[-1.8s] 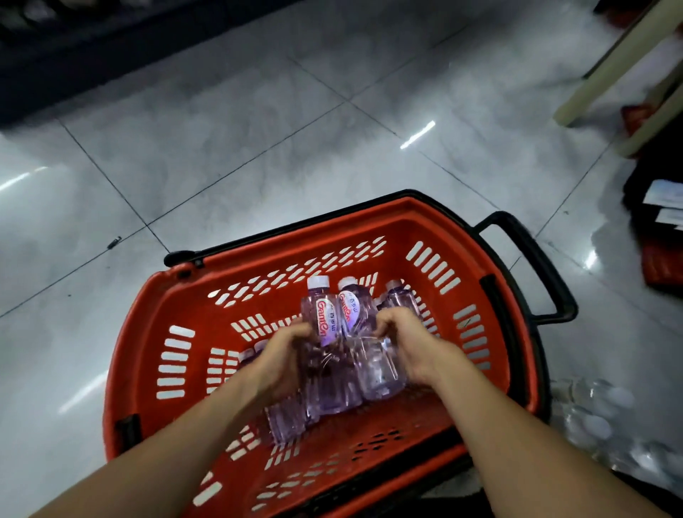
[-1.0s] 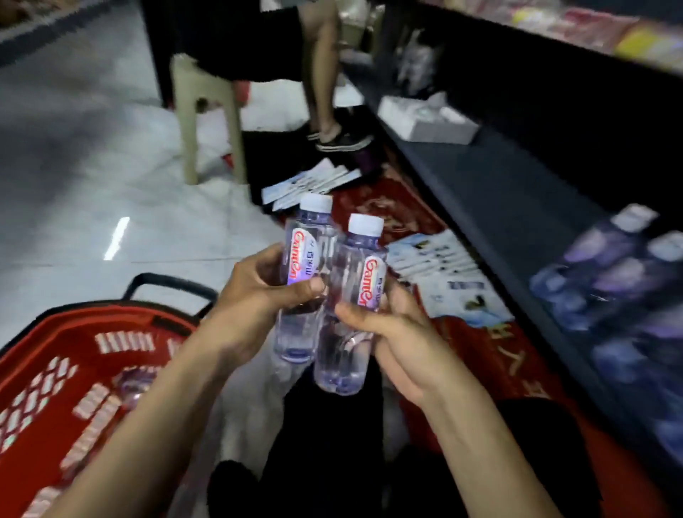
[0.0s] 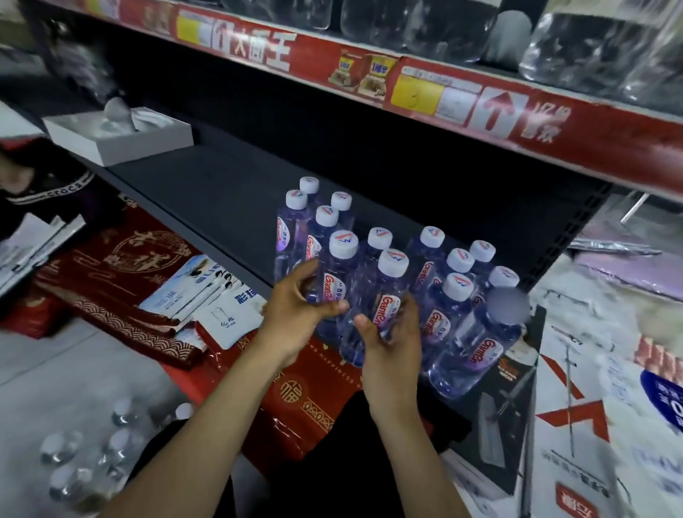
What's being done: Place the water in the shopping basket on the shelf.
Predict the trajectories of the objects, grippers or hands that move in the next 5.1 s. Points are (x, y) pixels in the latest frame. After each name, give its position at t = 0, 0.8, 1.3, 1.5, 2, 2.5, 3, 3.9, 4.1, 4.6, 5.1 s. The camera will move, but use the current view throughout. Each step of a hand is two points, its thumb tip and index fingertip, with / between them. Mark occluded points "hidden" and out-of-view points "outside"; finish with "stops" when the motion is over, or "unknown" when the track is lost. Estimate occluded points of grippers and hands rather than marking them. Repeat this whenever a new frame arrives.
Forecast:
clear Ganten water bottle: (335, 290) (352, 280) (357, 272) (356, 274) (344, 268) stops
clear Ganten water bottle: (379, 308) (392, 298) (395, 289) (394, 287) (380, 281) stops
left hand: (346, 308)/(337, 266) (354, 303)/(335, 253) (355, 303)/(335, 259) (351, 306)/(334, 257) (255, 339)/(256, 295) outside unknown
right hand: (360, 313)/(392, 281) (361, 304)/(407, 277) (373, 305)/(401, 291) (366, 312)/(365, 304) (291, 369)/(299, 322) outside outside outside outside outside outside

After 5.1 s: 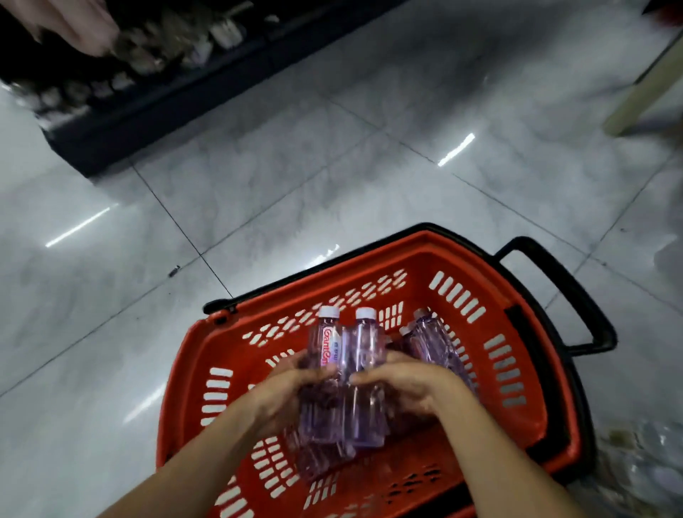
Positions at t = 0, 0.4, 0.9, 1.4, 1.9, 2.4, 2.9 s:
clear Ganten water bottle: (323, 376) (414, 355) hidden hidden hidden hidden hidden
clear Ganten water bottle: (366, 378) (495, 396) hidden hidden hidden hidden hidden
left hand: (339, 375)/(339, 360) (438, 360)/(442, 325) unknown
right hand: (342, 387)/(342, 370) (452, 401)/(454, 332) unknown

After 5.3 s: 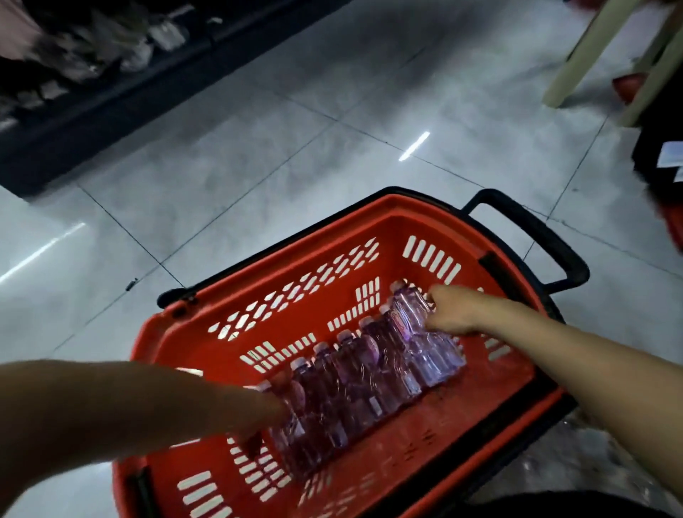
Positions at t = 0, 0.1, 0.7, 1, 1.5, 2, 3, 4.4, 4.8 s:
clear Ganten water bottle: hidden hidden (294, 397) (329, 334) hidden hidden hidden hidden hidden
clear Ganten water bottle: (425, 331) (425, 327) (418, 328) (429, 278) hidden hidden hidden hidden hidden
right hand: (425, 325)/(435, 320) (429, 337)/(445, 334) (403, 345)/(406, 326) (431, 303)/(402, 282) unknown

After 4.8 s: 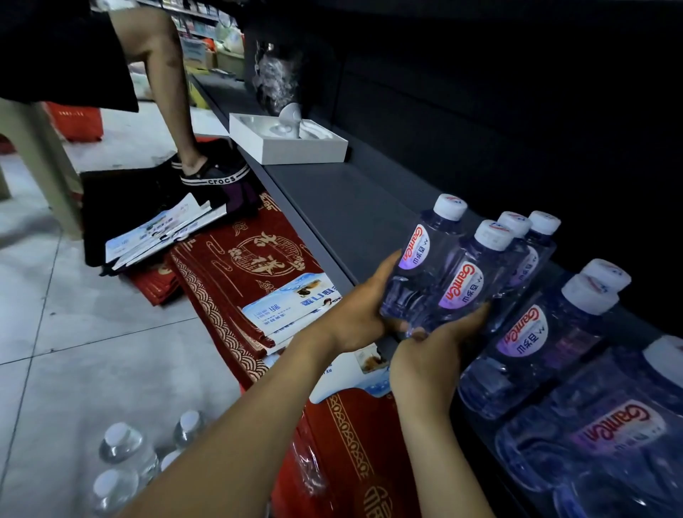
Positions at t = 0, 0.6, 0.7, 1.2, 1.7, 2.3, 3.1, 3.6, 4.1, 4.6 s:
left hand: (406, 324)/(404, 249) (290, 320)/(288, 255) (173, 359)/(181, 288) unknown

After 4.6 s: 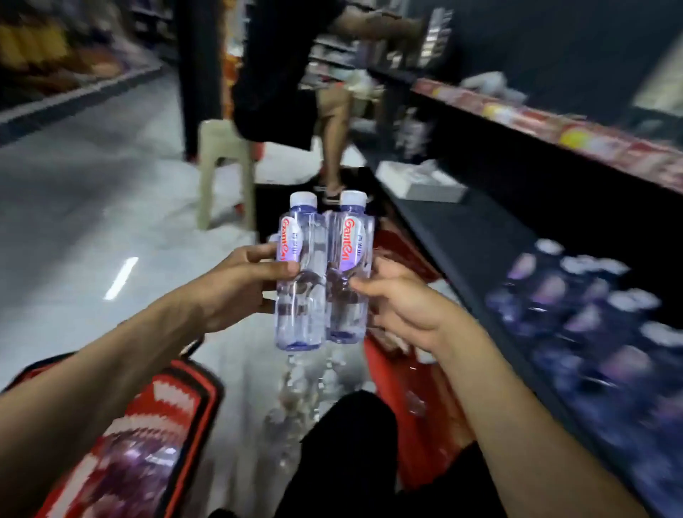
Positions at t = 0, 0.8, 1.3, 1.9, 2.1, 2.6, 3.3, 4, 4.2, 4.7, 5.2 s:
clear Ganten water bottle: (301, 271) outside outside outside outside outside hidden hidden hidden hidden hidden
clear Ganten water bottle: (349, 267) outside outside outside outside outside hidden hidden hidden hidden hidden
clear Ganten water bottle: (162, 445) (162, 445) (162, 445) (162, 445) (162, 445) (162, 445) (162, 445) (162, 445) (162, 445) (147, 455) (156, 461)
left hand: (300, 277)/(312, 257) outside outside outside outside outside (409, 315)/(402, 283) outside outside outside outside
right hand: (347, 291)/(335, 265) outside outside outside outside outside (490, 353)/(515, 315) (94, 445)/(103, 417) (123, 453)/(130, 439) (138, 461)/(145, 434) (154, 470)/(161, 446)

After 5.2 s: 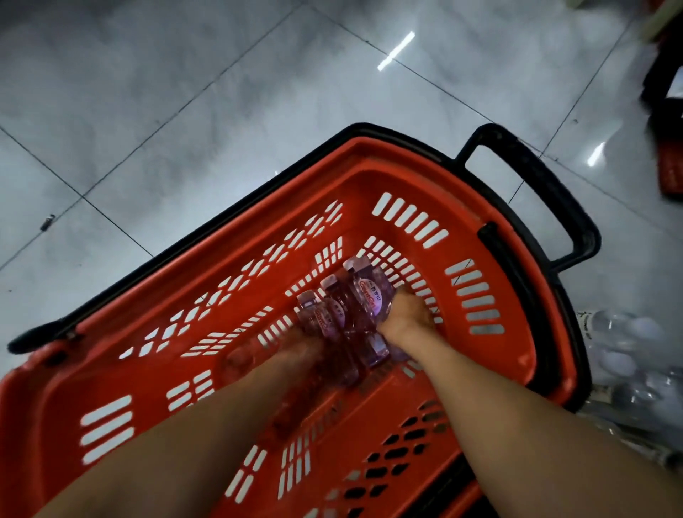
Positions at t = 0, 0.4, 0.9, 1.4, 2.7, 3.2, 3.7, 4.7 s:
clear Ganten water bottle: (329, 337) (339, 317) hidden hidden hidden hidden hidden hidden
clear Ganten water bottle: (379, 304) (392, 293) hidden hidden hidden hidden hidden hidden
left hand: (331, 342)/(335, 339) (345, 332)/(346, 300) unknown

